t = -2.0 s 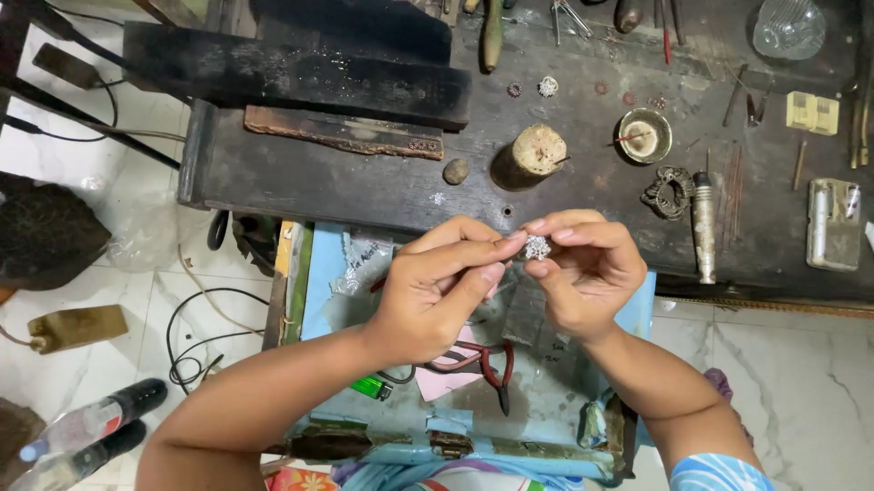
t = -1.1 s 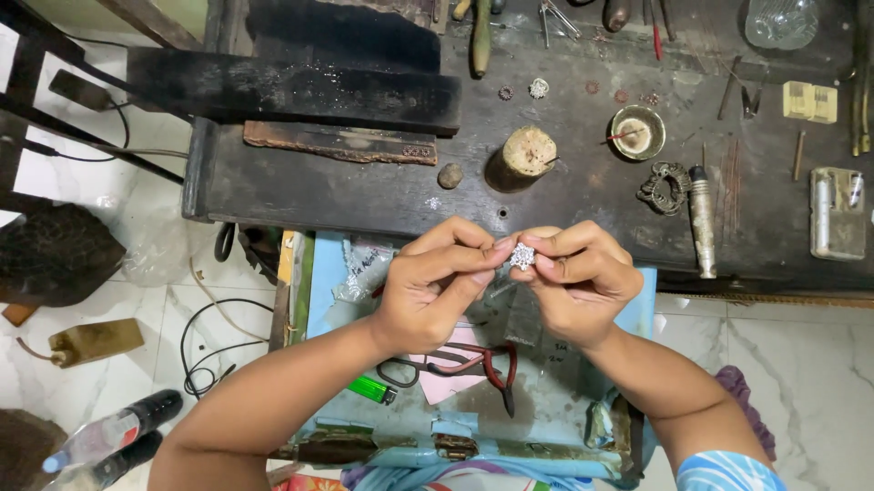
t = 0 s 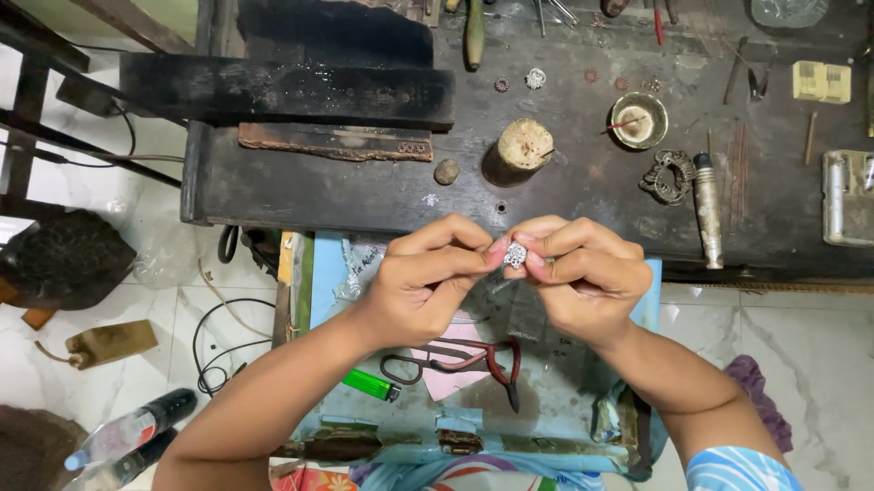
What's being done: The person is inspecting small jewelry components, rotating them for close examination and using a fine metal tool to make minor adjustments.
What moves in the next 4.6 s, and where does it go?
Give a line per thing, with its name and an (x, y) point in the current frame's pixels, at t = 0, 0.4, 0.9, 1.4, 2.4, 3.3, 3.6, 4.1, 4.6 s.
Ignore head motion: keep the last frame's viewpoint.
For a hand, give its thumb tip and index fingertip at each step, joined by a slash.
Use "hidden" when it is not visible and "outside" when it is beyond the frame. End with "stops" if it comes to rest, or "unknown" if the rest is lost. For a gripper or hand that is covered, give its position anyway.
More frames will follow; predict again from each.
small silver flower-shaped jewelry piece: (515, 254) (516, 248) (491, 199) (451, 192) (461, 190) (466, 190) (469, 192) (516, 199) (510, 207)
left hand: (489, 257)/(497, 276) (484, 255)/(495, 275) (423, 192)/(450, 175) (414, 185)/(434, 179) (400, 209)/(412, 205) (404, 209)/(413, 210) (403, 212)/(413, 211) (474, 211)/(505, 198) (465, 220)/(497, 216)
right hand: (522, 252)/(531, 275) (523, 246)/(532, 273) (485, 205)/(502, 205) (452, 193)/(459, 194) (455, 194)/(468, 189) (458, 196)/(472, 177) (471, 198)/(478, 183) (517, 211)/(529, 190) (509, 221)/(519, 199)

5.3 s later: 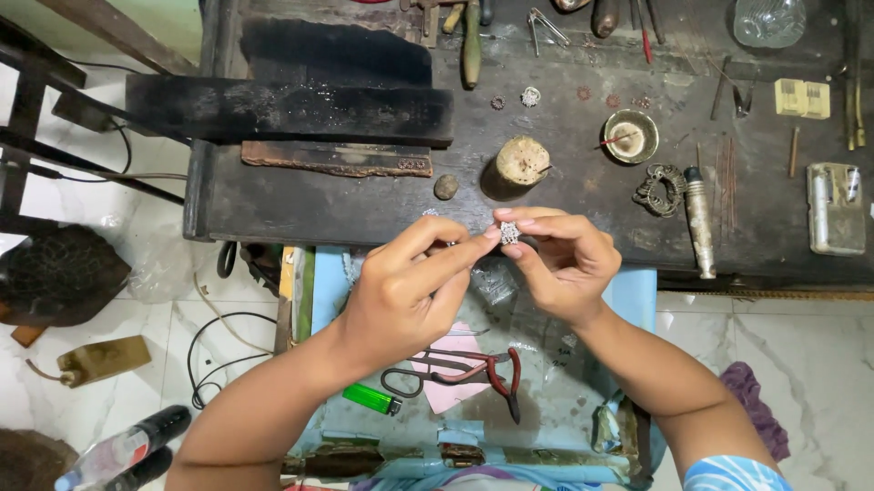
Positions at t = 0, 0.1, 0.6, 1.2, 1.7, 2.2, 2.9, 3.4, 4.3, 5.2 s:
small silver flower-shaped jewelry piece: (509, 232) (509, 231) (507, 233) (506, 234) (505, 235) (506, 242) (507, 254) (516, 253) (522, 250) (521, 246)
left hand: (464, 246)/(497, 245) (464, 248)/(499, 244) (462, 247)/(495, 244) (459, 247)/(495, 245) (454, 241)/(494, 246) (473, 247)/(498, 239) (488, 261)/(499, 238) (482, 262)/(496, 239) (500, 266)/(517, 261) (486, 260)/(506, 267)
right hand: (508, 245)/(522, 228) (508, 245)/(522, 228) (506, 245)/(520, 228) (504, 245)/(518, 233) (503, 248)/(519, 240) (506, 255)/(525, 244) (510, 261)/(516, 252) (523, 264)/(538, 241) (514, 259)/(533, 270) (519, 253)/(536, 259)

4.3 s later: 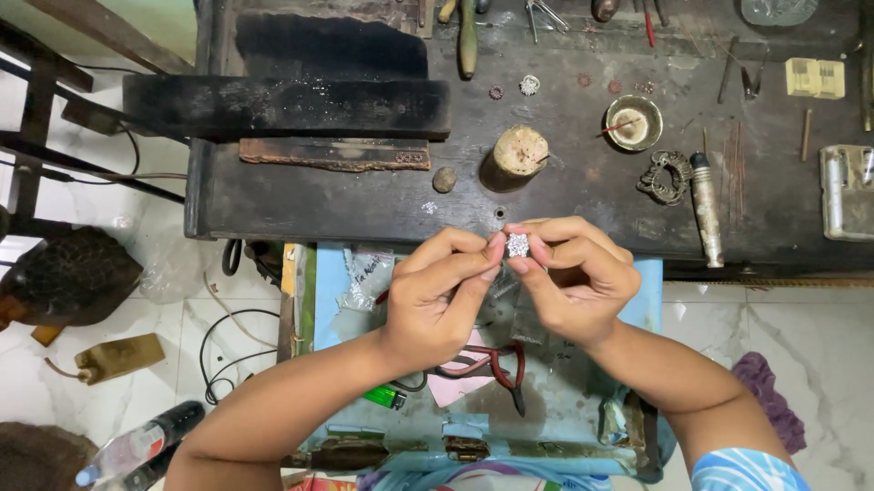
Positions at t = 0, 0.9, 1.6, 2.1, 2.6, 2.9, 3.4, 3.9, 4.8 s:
small silver flower-shaped jewelry piece: (518, 244) (517, 240) (516, 249) (511, 257) (506, 260) (502, 261) (504, 268) (503, 265) (710, 383)
thin metal tool with reddish handle: hidden hidden (419, 314) (422, 317) (425, 303) (432, 300) (437, 305) (442, 309) (391, 200)
left hand: (495, 261)/(512, 256) (481, 254)/(501, 261) (470, 261)/(482, 260) (480, 270)/(489, 275) (479, 269)/(485, 270) (478, 269)/(484, 271) (468, 263)/(487, 276) (472, 262)/(490, 279) (395, 179)/(404, 152)
right hand: (511, 254)/(531, 264) (517, 248)/(534, 253) (512, 263)/(526, 243) (510, 269)/(518, 249) (510, 270)/(513, 253) (505, 271)/(507, 255) (506, 274)/(504, 260) (504, 269)/(504, 257) (689, 406)/(757, 373)

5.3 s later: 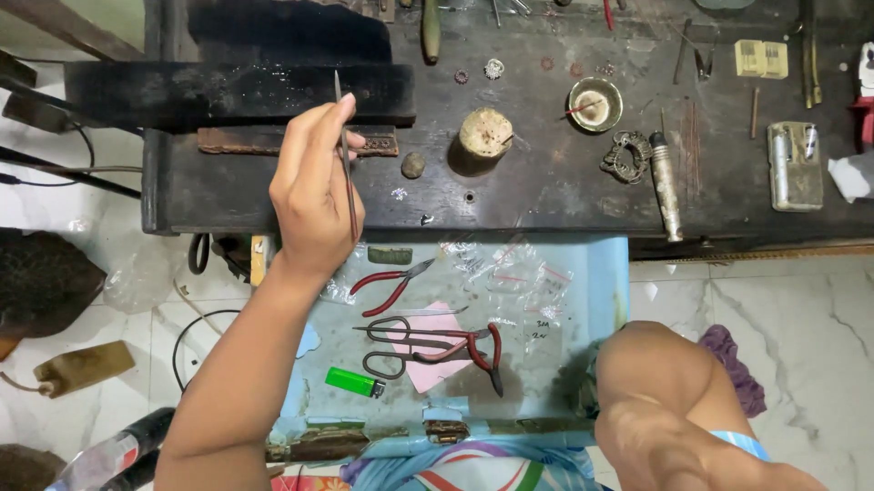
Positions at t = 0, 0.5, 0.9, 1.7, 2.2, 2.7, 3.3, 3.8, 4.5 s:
small silver flower-shaped jewelry piece: (541, 262) (470, 212) (430, 185) (428, 175) (436, 172) (446, 169) stops
thin metal tool with reddish handle: (345, 155) (370, 177) hidden hidden hidden hidden hidden hidden hidden
left hand: (338, 146)/(352, 103) (360, 151)/(383, 127) (375, 180)/(388, 169) (361, 188)/(381, 180) (363, 211)/(374, 207) (365, 210)/(371, 209) (365, 208)/(373, 202) (354, 204)/(365, 198) (357, 206)/(369, 199)

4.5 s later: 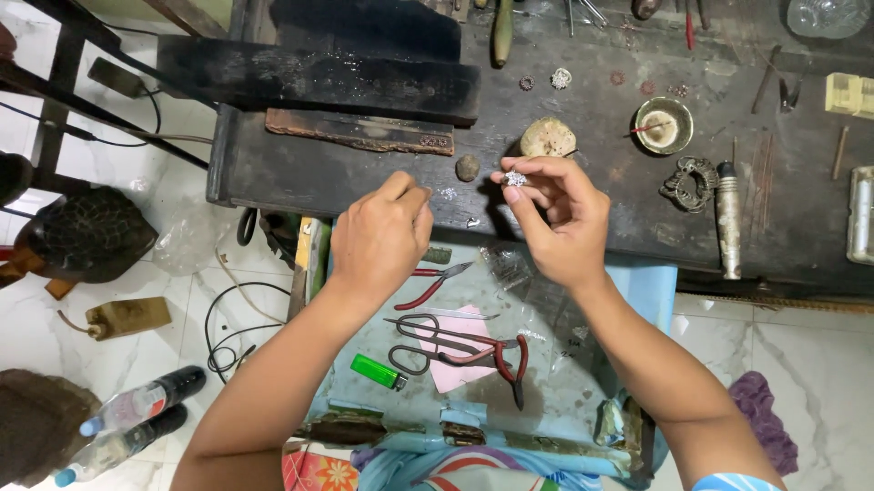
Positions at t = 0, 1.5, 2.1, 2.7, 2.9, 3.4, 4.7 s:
small silver flower-shaped jewelry piece: (515, 179) (533, 194) (530, 195) (526, 195) (526, 197) (524, 201) (535, 212)
left hand: (416, 203)/(428, 197) (488, 208)/(523, 201) (484, 207)/(520, 202) (482, 209)/(515, 202) (484, 212)/(516, 205) (488, 206)/(520, 202) (511, 226)/(527, 201)
right hand: (510, 185)/(518, 168) (521, 210)/(541, 189) (520, 209)/(540, 192) (518, 210)/(537, 190) (516, 211)/(536, 193) (513, 213)/(531, 199) (526, 224)/(541, 224)

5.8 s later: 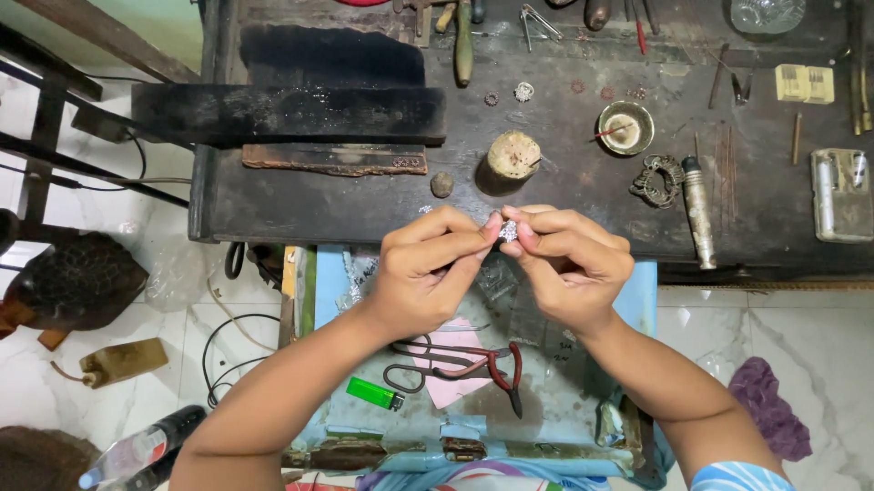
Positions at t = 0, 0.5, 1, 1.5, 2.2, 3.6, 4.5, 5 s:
small silver flower-shaped jewelry piece: (508, 230) (506, 227) (503, 213) (449, 209) (456, 201) (504, 193) (486, 200) (506, 205)
left hand: (485, 240)/(499, 249) (481, 235)/(496, 248) (434, 210)/(455, 191) (410, 205)/(432, 192) (390, 218)/(410, 207) (386, 217)/(403, 216) (393, 216)/(403, 211) (469, 205)/(498, 184)
right hand: (507, 236)/(518, 246) (504, 230)/(514, 241) (496, 223)/(510, 215) (445, 212)/(450, 204) (449, 209)/(456, 200) (506, 201)/(526, 184) (488, 208)/(493, 193) (495, 219)/(513, 196)

